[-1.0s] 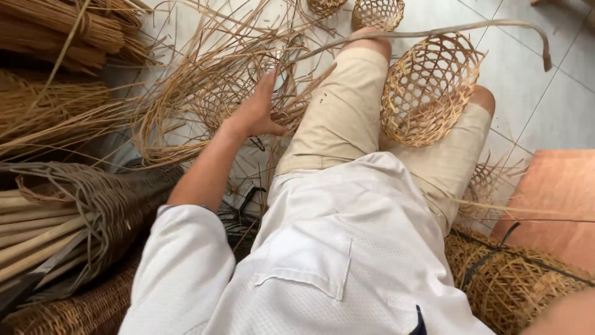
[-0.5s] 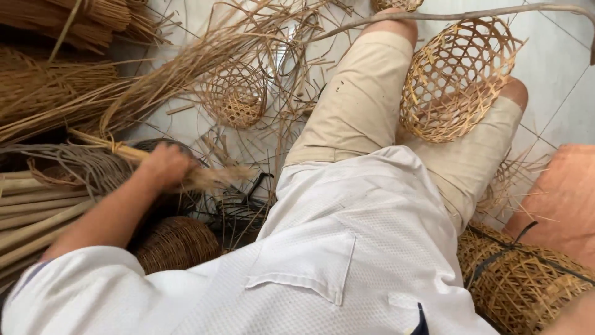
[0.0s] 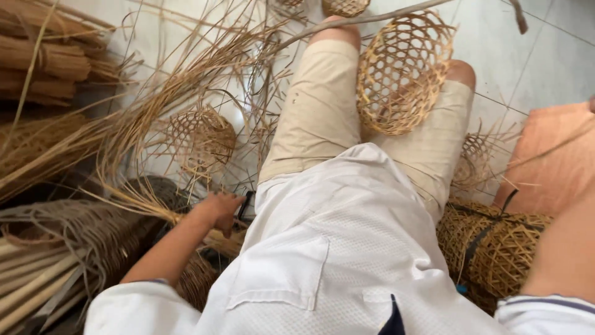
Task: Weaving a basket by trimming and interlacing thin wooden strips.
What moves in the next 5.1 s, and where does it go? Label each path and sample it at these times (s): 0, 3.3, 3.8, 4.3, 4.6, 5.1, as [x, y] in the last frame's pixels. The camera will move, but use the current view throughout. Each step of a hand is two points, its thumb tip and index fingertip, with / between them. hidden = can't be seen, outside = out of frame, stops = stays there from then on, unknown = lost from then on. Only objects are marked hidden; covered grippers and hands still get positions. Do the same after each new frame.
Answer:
thick grey-brown rattan stick: [395, 13] [417, 159] [415, 166] [409, 161] [401, 192] [373, 78]
thin pale weaving strip: [549, 151] [493, 83] [562, 110] [533, 127] [528, 112] [505, 116]
tied bundle of long thin strips: [139, 121] [170, 122] stops
left hand: [228, 241]/[246, 199] [420, 163]/[424, 127] [379, 153]/[375, 150] [360, 151]/[363, 149] [362, 178]/[372, 172] [320, 137]/[324, 133]

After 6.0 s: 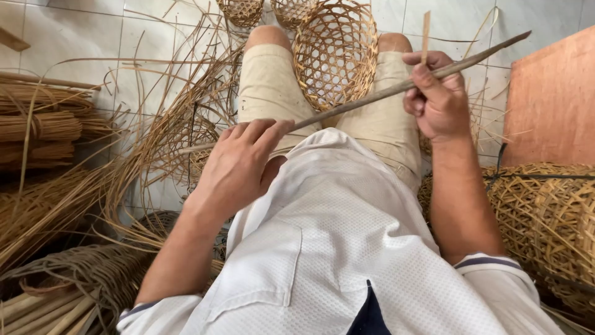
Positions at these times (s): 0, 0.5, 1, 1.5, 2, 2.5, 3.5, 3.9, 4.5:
thick grey-brown rattan stick: [358, 102] [364, 116] [369, 117] [356, 125] [328, 129] [322, 125] [324, 126] [323, 129] [329, 138]
thin pale weaving strip: [465, 58] [472, 53] [487, 53] [532, 102] [484, 112] [488, 109] [493, 107] [498, 110] [501, 116]
right hand: [414, 70]/[407, 65] [429, 79]/[416, 74] [432, 79]/[416, 72] [429, 97]/[402, 89] [376, 110]/[365, 95] [373, 106]/[362, 94] [370, 108]/[370, 86] [367, 108]/[368, 83] [352, 133]/[341, 107]

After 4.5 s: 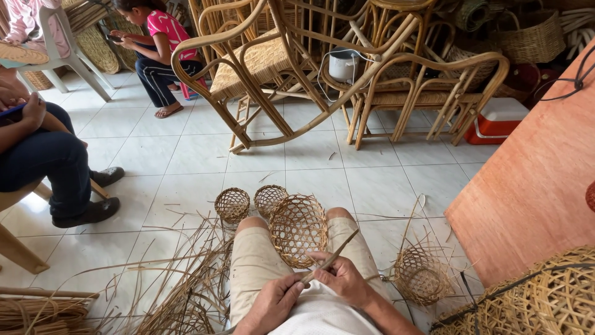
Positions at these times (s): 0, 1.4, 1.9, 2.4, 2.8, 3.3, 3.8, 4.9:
right hand: [314, 273]/[305, 257] [311, 273]/[308, 246] [313, 272]/[310, 246] [315, 273]/[312, 252] stops

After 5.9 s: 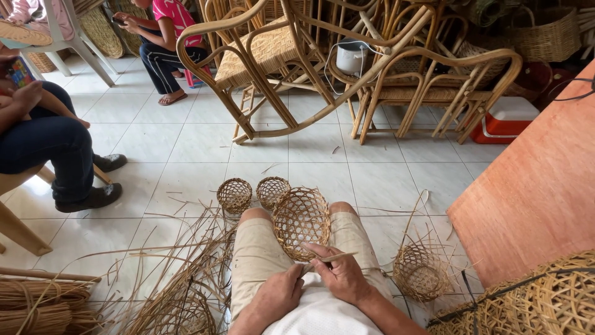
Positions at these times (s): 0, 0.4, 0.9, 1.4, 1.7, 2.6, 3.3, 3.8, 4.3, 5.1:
thick grey-brown rattan stick: [299, 271] [295, 282] [297, 276] [297, 275] [291, 276] [293, 280] [265, 271] [283, 274] [265, 256] [240, 281]
thin pale weaving strip: [405, 233] [407, 233] [407, 234] [406, 233] [406, 233] [406, 234] [383, 232] [386, 225] [408, 229] [409, 232]
left hand: [301, 283]/[301, 276] [295, 289]/[307, 283] [298, 284]/[311, 266] [298, 282]/[312, 267] [292, 283]/[304, 273] [296, 283]/[309, 268] [272, 272]/[278, 257] [297, 274]/[295, 279] [293, 251]/[279, 259] [268, 268]/[265, 277]
right hand: [314, 262]/[305, 244] [315, 268]/[310, 242] [317, 269]/[310, 245] [317, 264]/[315, 237] [316, 264]/[303, 248] [316, 261]/[307, 242] [344, 243]/[338, 229] [323, 257]/[328, 255] [311, 266]/[305, 253] [336, 261]/[324, 262]

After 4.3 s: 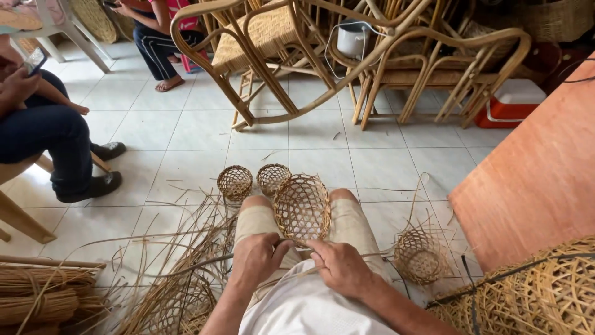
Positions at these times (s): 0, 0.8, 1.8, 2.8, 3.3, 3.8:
thick grey-brown rattan stick: [265, 247] [240, 271] [250, 276] [249, 278] [251, 278] [241, 277]
left hand: [293, 241]/[279, 249] [269, 258]/[266, 266] [272, 270]/[273, 267] [271, 272]/[273, 267] [271, 273]/[273, 268] [271, 266]/[272, 257]
right hand: [312, 256]/[306, 243] [336, 251]/[324, 252] [340, 254]/[332, 251] stops

